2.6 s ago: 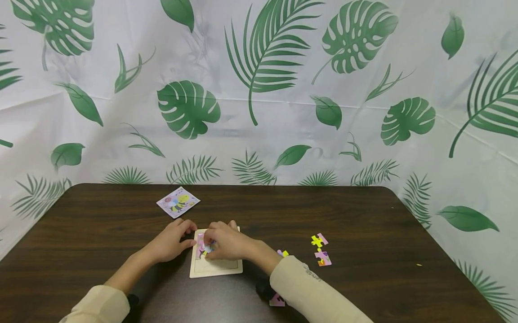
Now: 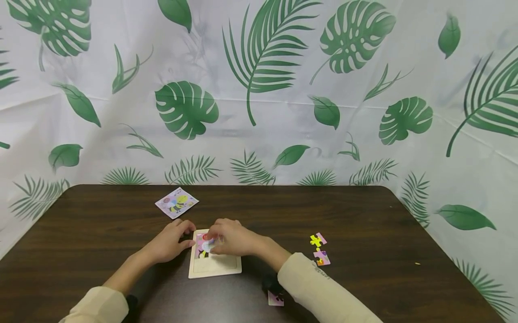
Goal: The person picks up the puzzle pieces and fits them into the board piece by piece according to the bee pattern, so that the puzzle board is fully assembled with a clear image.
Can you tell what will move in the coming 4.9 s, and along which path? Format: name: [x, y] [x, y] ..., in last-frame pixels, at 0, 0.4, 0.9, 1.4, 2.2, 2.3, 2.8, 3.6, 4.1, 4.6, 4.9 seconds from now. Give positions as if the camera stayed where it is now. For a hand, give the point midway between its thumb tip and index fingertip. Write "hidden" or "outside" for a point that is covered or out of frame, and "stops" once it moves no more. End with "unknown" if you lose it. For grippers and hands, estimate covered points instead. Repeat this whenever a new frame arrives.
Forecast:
right hand: [213, 247] [233, 241] [268, 245] [288, 255] [289, 258] [289, 258] [289, 258] [289, 258] [290, 260] [289, 257] [286, 254]

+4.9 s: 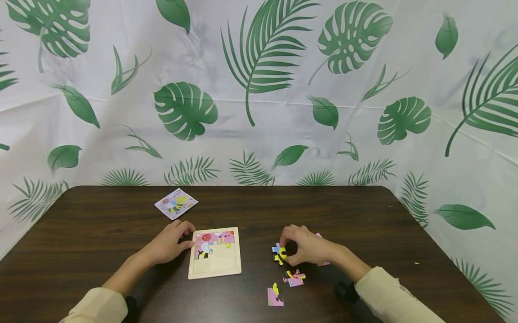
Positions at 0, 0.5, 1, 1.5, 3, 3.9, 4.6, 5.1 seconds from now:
puzzle piece with blue wing and yellow-black stripes: [279, 254] [263, 248] [234, 249] [216, 251] stops
right hand: [285, 254] [268, 249] [242, 250] [226, 252] [221, 251] [220, 251] [220, 251] [230, 244]

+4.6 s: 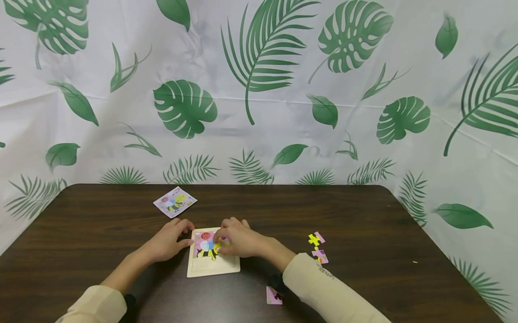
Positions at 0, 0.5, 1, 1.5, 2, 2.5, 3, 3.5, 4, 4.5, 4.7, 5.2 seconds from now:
puzzle piece with yellow bee face: [316, 239] [316, 239] [316, 239] [316, 239] [316, 239] [316, 239] [315, 239] [314, 237] [312, 236] [312, 235] [309, 233] [286, 230]
right hand: [219, 249] [229, 242] [256, 235] [299, 235] [320, 235] [320, 238] [320, 238] [320, 237] [320, 238] [319, 236] [315, 234] [292, 231]

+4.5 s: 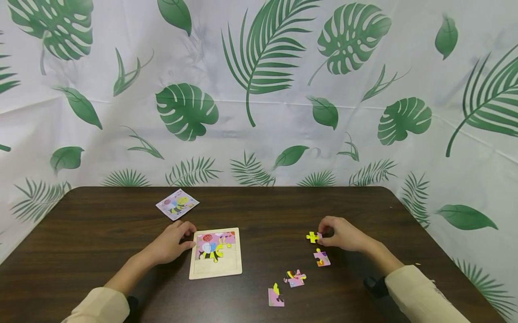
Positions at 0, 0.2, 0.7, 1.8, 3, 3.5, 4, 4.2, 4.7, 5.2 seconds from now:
puzzle piece with yellow bee face: [314, 237] [310, 234] [287, 232] [229, 249] stops
right hand: [321, 237] [317, 236] [294, 233] [238, 249] [233, 250] [232, 250] [232, 250] [233, 250] [234, 248] [243, 241]

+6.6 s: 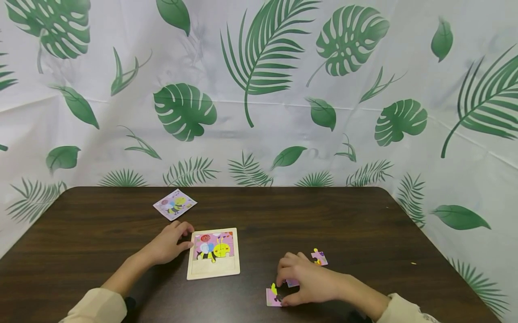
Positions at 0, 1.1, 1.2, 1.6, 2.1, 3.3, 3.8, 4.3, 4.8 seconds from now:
pink corner puzzle piece with bee tail: [274, 297] [274, 297] [273, 296] [268, 295] [266, 294] [230, 266] [210, 261] [200, 263] [199, 265]
right hand: [283, 297] [282, 299] [281, 299] [277, 296] [274, 295] [236, 268] [216, 262] [207, 265] [206, 267]

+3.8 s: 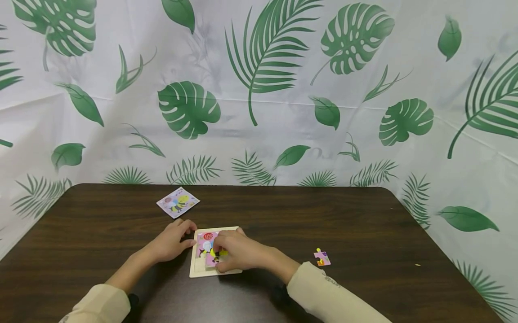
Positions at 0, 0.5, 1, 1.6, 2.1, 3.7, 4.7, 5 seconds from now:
pink corner puzzle piece with bee tail: [212, 259] [202, 261] stops
right hand: [219, 260] [210, 263] [208, 265] [206, 263] [206, 263] [206, 264] [241, 251] [269, 253]

